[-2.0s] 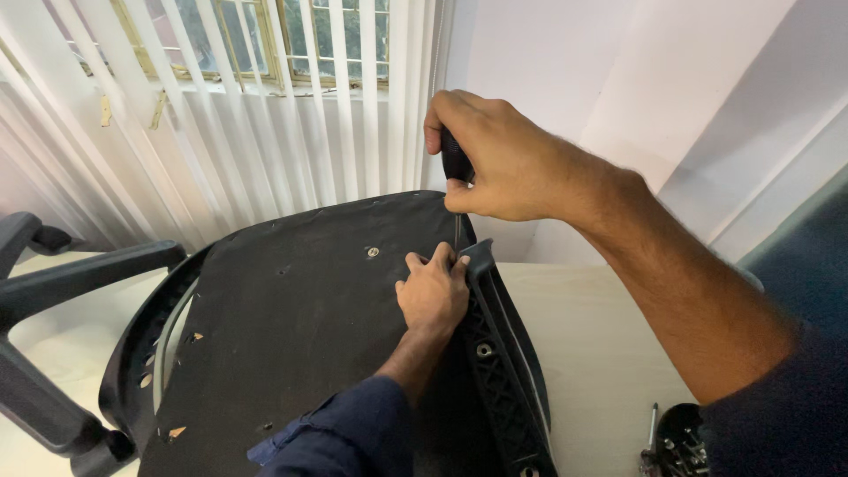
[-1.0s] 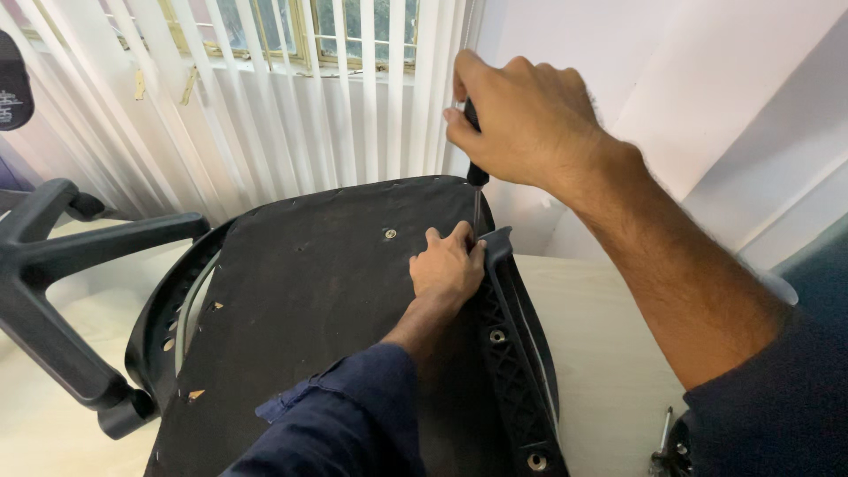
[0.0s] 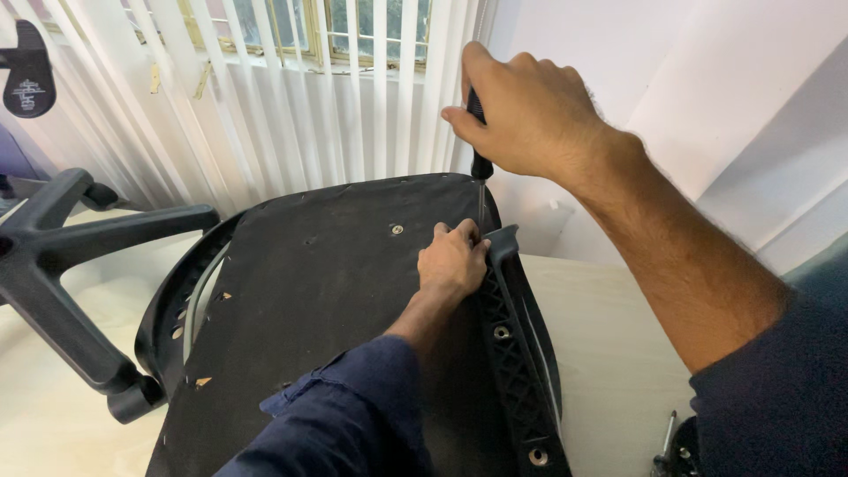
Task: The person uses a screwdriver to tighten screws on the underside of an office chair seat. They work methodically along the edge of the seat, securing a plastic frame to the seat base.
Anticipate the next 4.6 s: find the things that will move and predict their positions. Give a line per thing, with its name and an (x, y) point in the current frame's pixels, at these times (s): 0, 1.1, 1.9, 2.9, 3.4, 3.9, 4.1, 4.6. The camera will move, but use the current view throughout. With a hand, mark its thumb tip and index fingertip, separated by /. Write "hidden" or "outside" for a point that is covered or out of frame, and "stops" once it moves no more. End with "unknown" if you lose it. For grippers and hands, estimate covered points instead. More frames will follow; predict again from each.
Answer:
black-handled screwdriver: (481, 156) (477, 148) (480, 153) (489, 161) (473, 155) (460, 162) (460, 159) (467, 145)
right hand: (456, 115)/(483, 96) (455, 121)/(466, 102) (460, 134)/(473, 120) (496, 149)/(499, 148) (438, 129)/(467, 123) (431, 137)/(444, 128) (428, 133)/(432, 123) (427, 70)/(444, 65)

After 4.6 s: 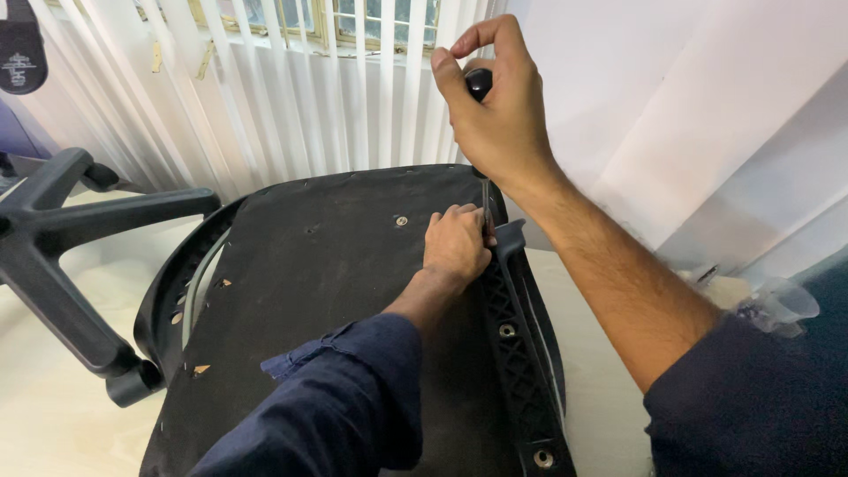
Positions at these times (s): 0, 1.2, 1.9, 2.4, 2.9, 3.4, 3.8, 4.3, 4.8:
black-handled screwdriver: (481, 139) (479, 136) (465, 123) (503, 138) (476, 146) (497, 147) (492, 132) (473, 156) (481, 141)
right hand: (443, 61)/(461, 57) (445, 76)/(450, 80) (438, 73)/(431, 92) (495, 70)/(482, 93) (462, 67)/(459, 100) (495, 62)/(496, 103) (482, 51)/(477, 81) (455, 95)/(461, 135) (457, 68)/(456, 102)

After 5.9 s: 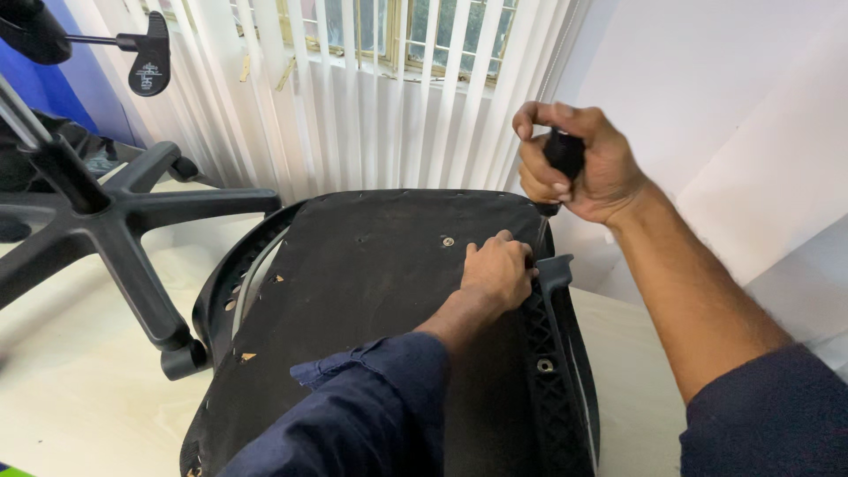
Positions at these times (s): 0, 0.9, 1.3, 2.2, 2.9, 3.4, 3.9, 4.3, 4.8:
black-handled screwdriver: (554, 186) (553, 192) (531, 186) (549, 180) (566, 179) (558, 184) (569, 190) stops
right hand: (558, 111)/(541, 143) (549, 132)/(541, 151) (528, 121)/(515, 155) (530, 126)/(550, 135) (543, 135)/(578, 137) (534, 138)/(562, 137) (556, 151)/(589, 152) (555, 163)/(572, 170) (555, 168)/(573, 174)

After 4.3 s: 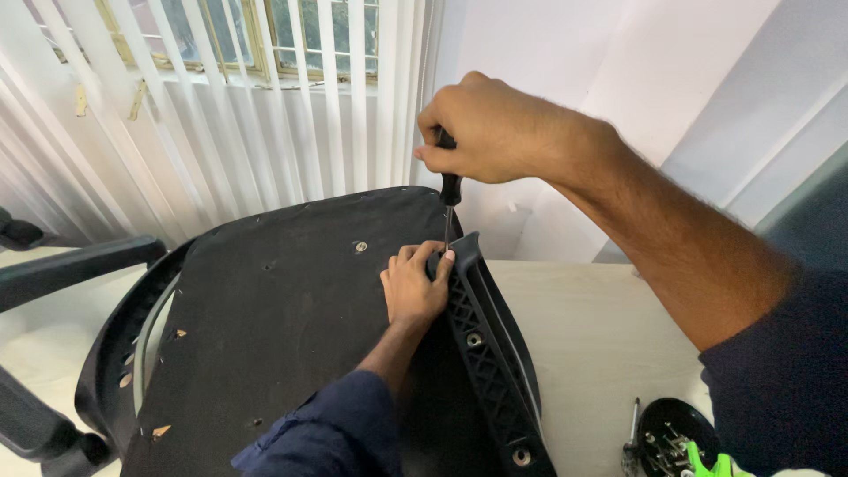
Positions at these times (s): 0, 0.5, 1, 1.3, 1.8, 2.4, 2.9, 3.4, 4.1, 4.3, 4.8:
black-handled screwdriver: (450, 183) (453, 179) (450, 185) (450, 180) (438, 177) (448, 177) (449, 181) (444, 175) (424, 174) (430, 171) (437, 168)
right hand: (430, 154)/(448, 158) (430, 159)/(449, 161) (439, 189)/(436, 187) (439, 174)/(464, 145) (417, 170)/(422, 141) (438, 165)/(445, 145) (439, 173)/(456, 161) (428, 158)/(438, 118) (390, 135)/(417, 121) (396, 134)/(420, 126) (408, 139)/(421, 134)

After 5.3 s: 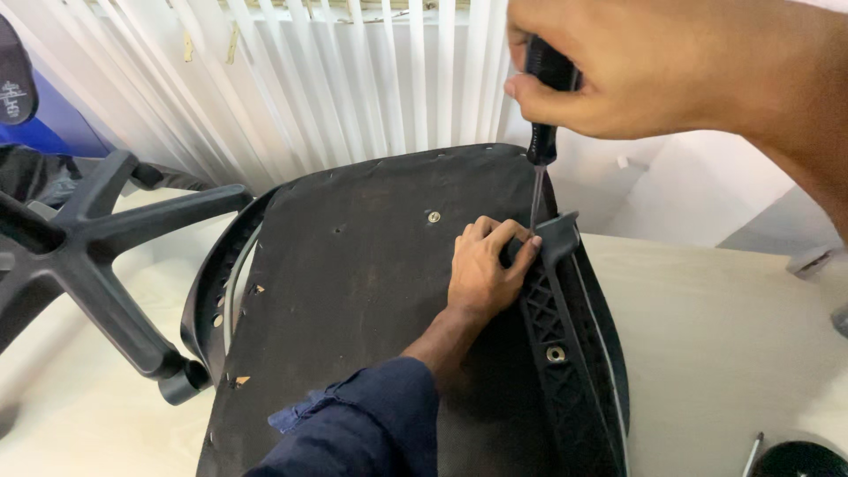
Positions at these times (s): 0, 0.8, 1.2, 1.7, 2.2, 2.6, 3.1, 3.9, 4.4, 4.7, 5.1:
black-handled screwdriver: (545, 125) (553, 143) (551, 147) (546, 148) (565, 143) (556, 139) (543, 136) (547, 132) (557, 133) (559, 138) (551, 142)
left hand: (537, 242)/(528, 241) (534, 241)/(525, 237) (538, 240)/(529, 240) (539, 239)/(529, 241) (532, 235)/(526, 237) (533, 232)/(524, 236) (531, 230)/(524, 232) (533, 237)/(523, 230) (534, 236)/(526, 223) (535, 235)/(531, 223) (529, 231)/(532, 234)
right hand: (508, 94)/(536, 65) (535, 88)/(565, 95) (535, 85)/(577, 89) (531, 92)/(556, 89) (540, 109)/(561, 102) (520, 121)/(556, 103) (515, 89)/(553, 75) (510, 75)/(536, 64) (537, 83)/(566, 71) (536, 102)/(570, 87) (528, 126)/(554, 104)

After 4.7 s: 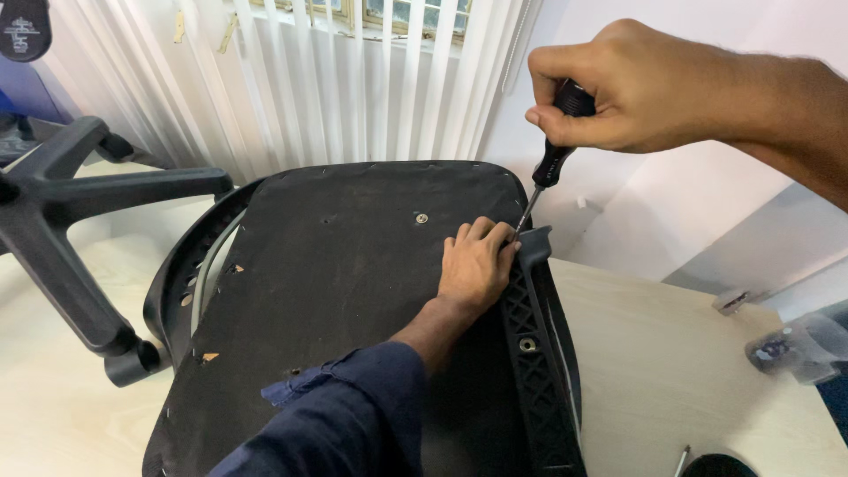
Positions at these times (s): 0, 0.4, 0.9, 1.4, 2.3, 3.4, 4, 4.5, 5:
black-handled screwdriver: (553, 158) (545, 160) (537, 155) (528, 166) (529, 152) (528, 154) (536, 146) (528, 138) (507, 162)
left hand: (516, 246)/(513, 235) (511, 242)/(513, 245) (515, 246)/(510, 245) (515, 247)/(511, 247) (508, 251)/(510, 249) (511, 257)/(510, 229) (510, 246)/(512, 239) (511, 253)/(508, 253) (511, 257)/(510, 255)
right hand: (537, 125)/(567, 117) (528, 144)/(551, 129) (530, 57)/(545, 72) (525, 71)/(537, 128) (536, 42)/(530, 83) (532, 47)/(529, 107) (536, 56)/(544, 103) (526, 38)/(521, 64) (515, 60)/(495, 118)

